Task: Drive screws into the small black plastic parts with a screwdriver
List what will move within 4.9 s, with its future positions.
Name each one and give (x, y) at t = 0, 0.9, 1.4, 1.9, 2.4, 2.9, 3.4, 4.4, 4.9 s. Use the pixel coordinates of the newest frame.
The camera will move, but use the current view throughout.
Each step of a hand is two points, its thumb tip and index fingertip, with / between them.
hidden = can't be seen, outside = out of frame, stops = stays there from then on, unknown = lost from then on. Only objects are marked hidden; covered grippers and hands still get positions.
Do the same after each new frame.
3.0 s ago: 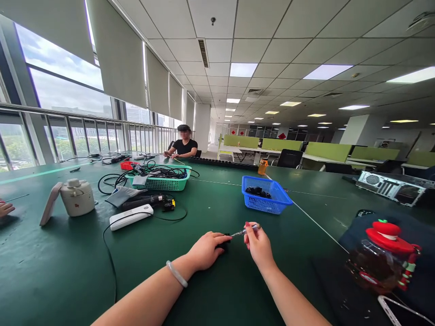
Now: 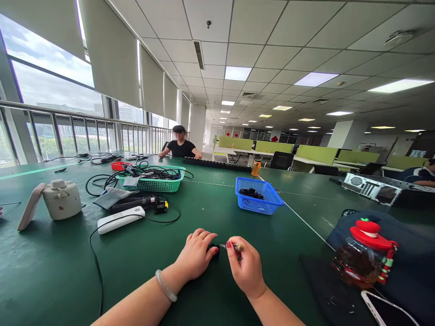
small clear-handled screwdriver: (231, 246) (246, 237) (246, 238) (246, 239) (252, 238) (249, 237) stops
small black plastic part: (213, 250) (217, 252) (216, 254) (221, 254) (193, 239) (143, 223) hidden hidden hidden
left hand: (215, 248)/(217, 236) (218, 260)/(221, 238) (220, 263)/(224, 245) (222, 260)/(230, 250) (193, 242)/(196, 236) (146, 222)/(144, 216) (137, 220)/(130, 222) (142, 212)/(144, 209) (138, 217)/(141, 216)
right hand: (230, 243)/(228, 250) (248, 229)/(245, 236) unknown

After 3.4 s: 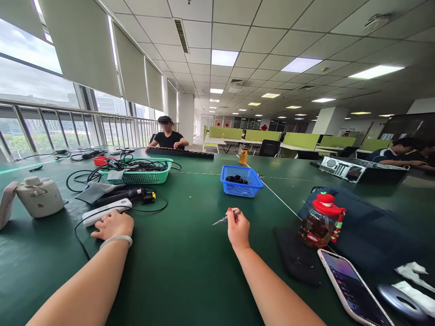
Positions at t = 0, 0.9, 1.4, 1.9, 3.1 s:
left hand: (123, 212)/(117, 215) (127, 205)/(129, 201) (123, 209)/(127, 208) unknown

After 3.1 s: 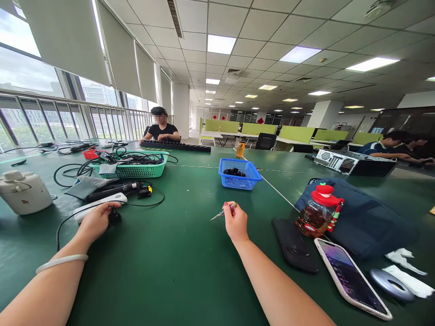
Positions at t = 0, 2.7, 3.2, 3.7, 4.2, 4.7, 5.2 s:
small black plastic part: (115, 218) (115, 218) (119, 212) (118, 214) (116, 216) (116, 214) (199, 216)
left hand: (109, 209)/(119, 206) (108, 215)/(109, 200) (121, 213)/(125, 197) (122, 214)/(123, 197) (120, 215)/(120, 196) (118, 213)/(122, 198) (198, 224)/(204, 203)

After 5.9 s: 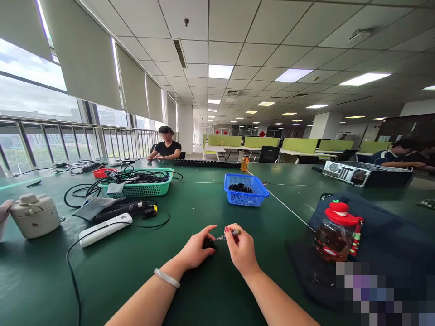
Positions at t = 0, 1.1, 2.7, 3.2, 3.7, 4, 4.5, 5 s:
small clear-handled screwdriver: (228, 235) (217, 255) (206, 245) (207, 246) (212, 241) (216, 238) (224, 234) (221, 236)
left hand: (211, 253)/(216, 226) (210, 246)/(216, 237) (214, 240)/(219, 243) (214, 242)/(220, 243) unknown
right hand: (227, 228)/(227, 237) (213, 251)/(213, 257) unknown

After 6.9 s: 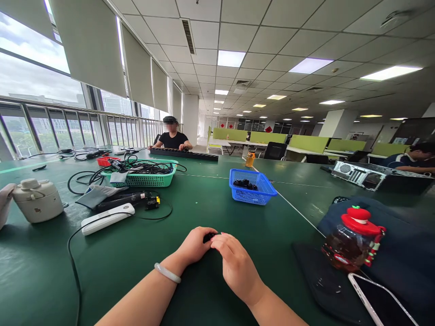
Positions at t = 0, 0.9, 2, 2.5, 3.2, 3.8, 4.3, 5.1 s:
small clear-handled screwdriver: hidden hidden (224, 236) (237, 229) (226, 236) (230, 235) (237, 227) (231, 232)
left hand: (212, 242)/(220, 236) (212, 245)/(219, 236) (213, 248)/(217, 229) (213, 248)/(215, 224) (216, 253)/(220, 233) (216, 252)/(221, 239) (210, 234)/(215, 223) (216, 248)/(219, 235)
right hand: (225, 248)/(208, 247) (225, 249)/(208, 248) (233, 239)/(223, 235) (244, 226)/(244, 226) (230, 236)/(225, 230) (226, 234)/(226, 236) (242, 229)/(240, 224) (234, 232)/(231, 230)

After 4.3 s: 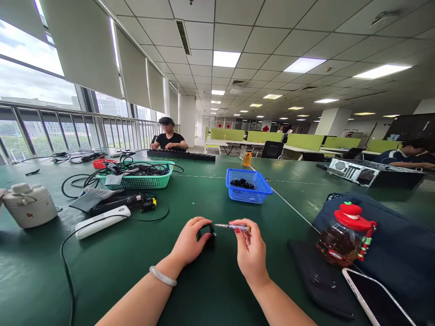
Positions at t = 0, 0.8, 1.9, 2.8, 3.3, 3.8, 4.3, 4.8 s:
small clear-handled screwdriver: (232, 226) (227, 231) (225, 233) stops
small black plastic part: (207, 235) (208, 241) (142, 225) (133, 220) (129, 222) stops
left hand: (206, 234)/(211, 223) (213, 248)/(216, 235) (137, 232)/(145, 218) (132, 221)/(136, 215) (118, 219)/(127, 213) (117, 223)/(127, 217) (119, 223)/(123, 220) (127, 223)/(125, 221)
right hand: (237, 229)/(235, 224) (229, 231)/(226, 230) stops

